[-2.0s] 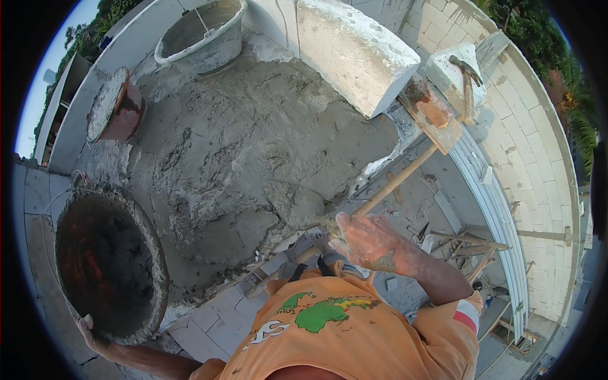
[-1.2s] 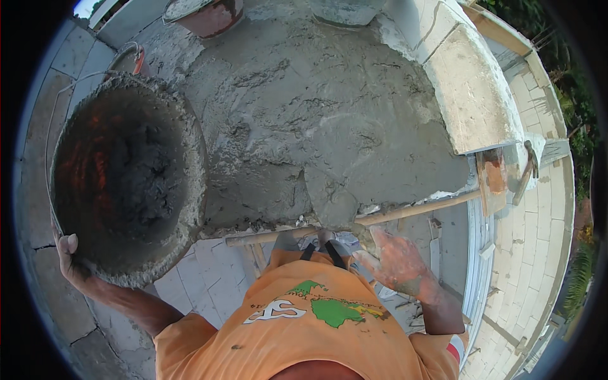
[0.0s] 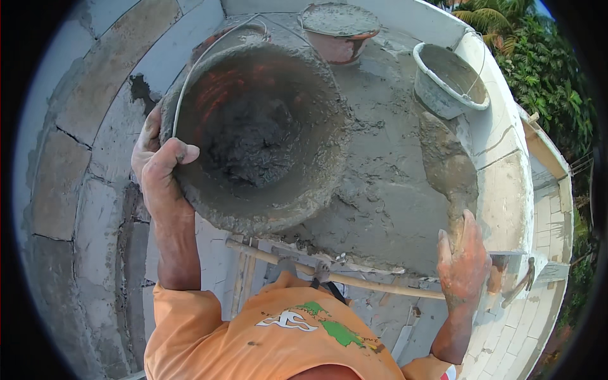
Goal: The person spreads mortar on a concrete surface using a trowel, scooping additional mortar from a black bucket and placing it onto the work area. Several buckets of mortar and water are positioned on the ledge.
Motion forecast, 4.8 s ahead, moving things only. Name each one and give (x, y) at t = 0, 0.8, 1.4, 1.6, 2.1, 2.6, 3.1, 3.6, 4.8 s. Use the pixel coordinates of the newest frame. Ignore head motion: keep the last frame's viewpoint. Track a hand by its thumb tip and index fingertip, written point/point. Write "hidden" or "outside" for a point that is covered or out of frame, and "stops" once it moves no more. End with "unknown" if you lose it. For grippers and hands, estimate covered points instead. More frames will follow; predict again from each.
black mortar-caked bucket: (255, 138) (297, 130) (294, 126) (292, 131) (211, 157) (136, 227) (158, 193) (161, 155) (161, 141)
wooden-handled trowel: (454, 185) (336, 108) (316, 128) (323, 141) (270, 167) (178, 216) (191, 194) (185, 122) (461, 75)
left hand: (186, 149)/(177, 99) (253, 151)/(242, 90) (230, 145)/(221, 92) (227, 144)/(219, 94) (128, 190)/(117, 162) (92, 274)/(77, 257) (117, 233)/(97, 207) (119, 183)/(104, 172) (122, 160)/(121, 156)
right hand: (442, 237)/(461, 216) (363, 130)/(365, 119) (357, 154)/(357, 140) (358, 170)/(358, 153) (485, 66)/(506, 74) (433, 48)/(451, 44) (219, 204)/(239, 181) (253, 154)/(243, 118) (477, 82)/(477, 78)

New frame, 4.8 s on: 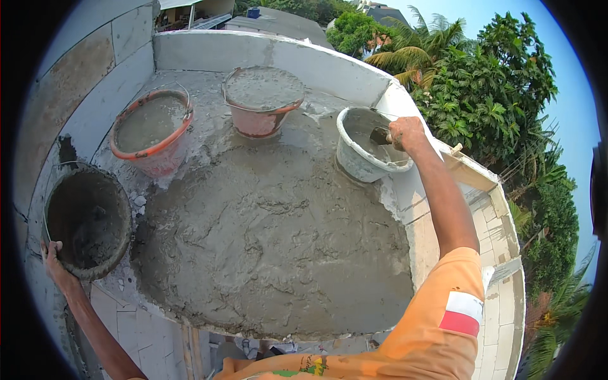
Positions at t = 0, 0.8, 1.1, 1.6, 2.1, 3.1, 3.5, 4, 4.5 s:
wooden-handled trowel: (383, 137) (371, 139) (388, 147) (388, 148) (370, 139) (403, 122) (366, 112) (120, 228) (120, 225)
left hand: (54, 242)/(53, 235) (56, 244)/(51, 234) (56, 245)/(49, 236) (55, 242)/(49, 233) (56, 244)/(51, 232) (53, 235)/(55, 230) (57, 228)/(49, 216) (57, 227)/(55, 219) (56, 229)/(55, 219)
right hand: (400, 142)/(399, 138) (387, 141)/(388, 135) (394, 148)/(397, 143) (395, 148)/(394, 139) (383, 143)/(392, 141) (413, 148)/(423, 133) (381, 157)/(393, 134) (127, 237)/(135, 219) (420, 164)/(436, 171)

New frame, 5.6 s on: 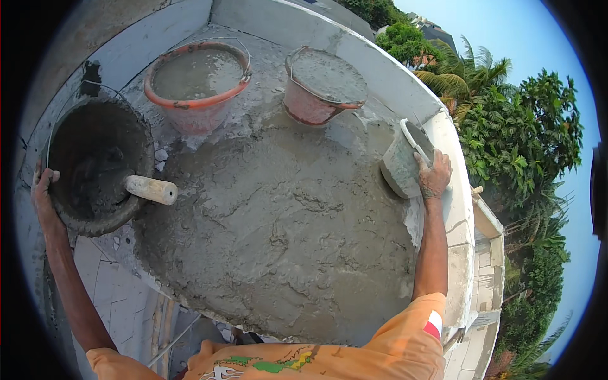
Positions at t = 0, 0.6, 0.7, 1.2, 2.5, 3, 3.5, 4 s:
black mortar-caked bucket: (100, 166) (100, 168) (101, 169) (101, 169) (98, 168) (99, 164) (101, 157) (89, 158)
wooden-handled trowel: (133, 185) (133, 189) (133, 190) (133, 191) (127, 188) (129, 186) (132, 170) (111, 162)
pale green bucket with white rim: (409, 160) (416, 150) (417, 150) (410, 141) (416, 154) (419, 166) (385, 167) (309, 195)
right hand: (415, 156)/(432, 150) (428, 134)/(440, 128) (429, 135)/(440, 130) (411, 121)/(422, 114) (433, 133)/(447, 141) (449, 146)/(462, 159) (441, 153)/(452, 162) (298, 181)/(344, 167)

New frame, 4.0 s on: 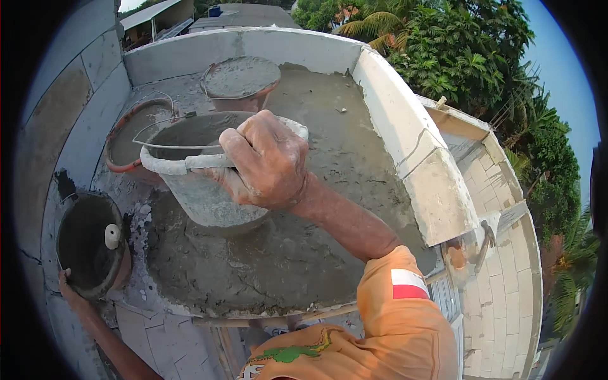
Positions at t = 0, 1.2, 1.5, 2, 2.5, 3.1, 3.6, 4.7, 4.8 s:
black mortar-caked bucket: (92, 245) (101, 348) (119, 377) (112, 367) (104, 343) (163, 249) (204, 234) (212, 222) (207, 221)
wooden-handled trowel: (110, 239) (127, 336) (143, 364) (143, 374) (152, 367) (229, 265) (235, 233) (241, 239) (235, 242)
pale green bucket with white rim: (219, 171) (66, 288) (79, 244) (89, 232) (88, 251) stops
right hand: (214, 167)/(228, 139) (101, 219)/(103, 194) (67, 223)/(71, 203) (86, 267)/(85, 256) (136, 238)/(130, 211) (273, 314)/(266, 262) (283, 253)/(277, 232) (294, 235)/(277, 220) (290, 244)/(269, 225)

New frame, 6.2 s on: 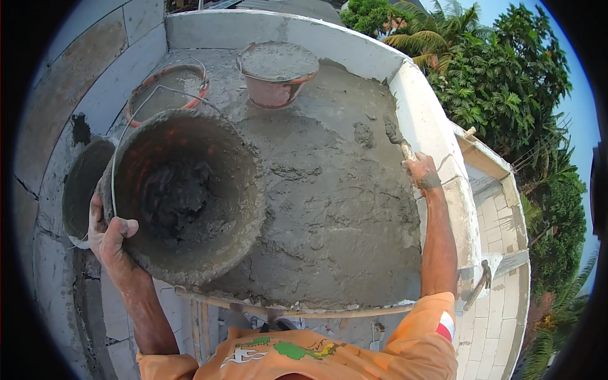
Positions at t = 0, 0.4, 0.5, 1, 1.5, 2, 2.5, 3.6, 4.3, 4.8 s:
black mortar-caked bucket: (182, 197) (179, 210) (174, 220) (173, 220) (218, 194) (229, 202) (216, 183) (167, 188) (155, 206) (152, 212)
wooden-handled trowel: (401, 141) (387, 136) (388, 136) (390, 143) (295, 183) (255, 214) (228, 210) (411, 163) (408, 180) (398, 158)
left hand: (127, 228)/(110, 181) (121, 248)/(103, 198) (117, 257)/(100, 210) (122, 260)/(99, 205) (185, 210)/(166, 160) (196, 209)/(185, 152) (177, 194)/(164, 149) (101, 218)/(87, 186) (89, 241)/(74, 209) (85, 246)/(72, 210)
right hand: (405, 163)/(407, 164) (399, 145)/(402, 143) (398, 140)/(402, 139) (395, 158)/(403, 152) (351, 208)/(336, 177) (300, 216)/(287, 198) (269, 232)/(260, 204) (413, 181)/(417, 181) (414, 198)/(419, 195) (400, 180)/(407, 177)

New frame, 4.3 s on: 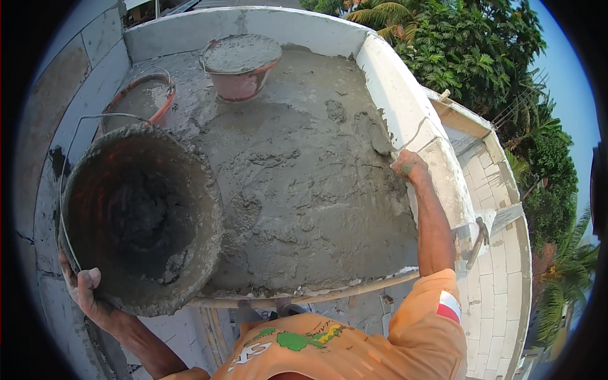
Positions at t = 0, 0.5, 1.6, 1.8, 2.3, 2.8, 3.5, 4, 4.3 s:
black mortar-caked bucket: (143, 220) (141, 226) (131, 268) (132, 269) (138, 261) (150, 242) (191, 198) (183, 189) (176, 192)
wooden-handled trowel: (388, 149) (374, 129) (353, 108) (356, 110) (345, 115) (354, 118) (235, 160) (219, 152) (213, 193)
left hand: (87, 270)/(68, 242) (85, 275)/(65, 244) (81, 324)/(63, 296) (83, 320)/(65, 298) (85, 313)/(66, 285) (99, 290)/(77, 250) (167, 223)/(137, 178) (153, 227)/(121, 187) (143, 229)/(114, 190)
right hand: (397, 166)/(401, 162) (380, 150)/(386, 146) (357, 118)/(363, 115) (363, 126)/(367, 122) (353, 129)/(356, 126) (368, 133)/(373, 130) (282, 170)/(258, 150) (260, 165)/(244, 142) (255, 192)/(232, 176)

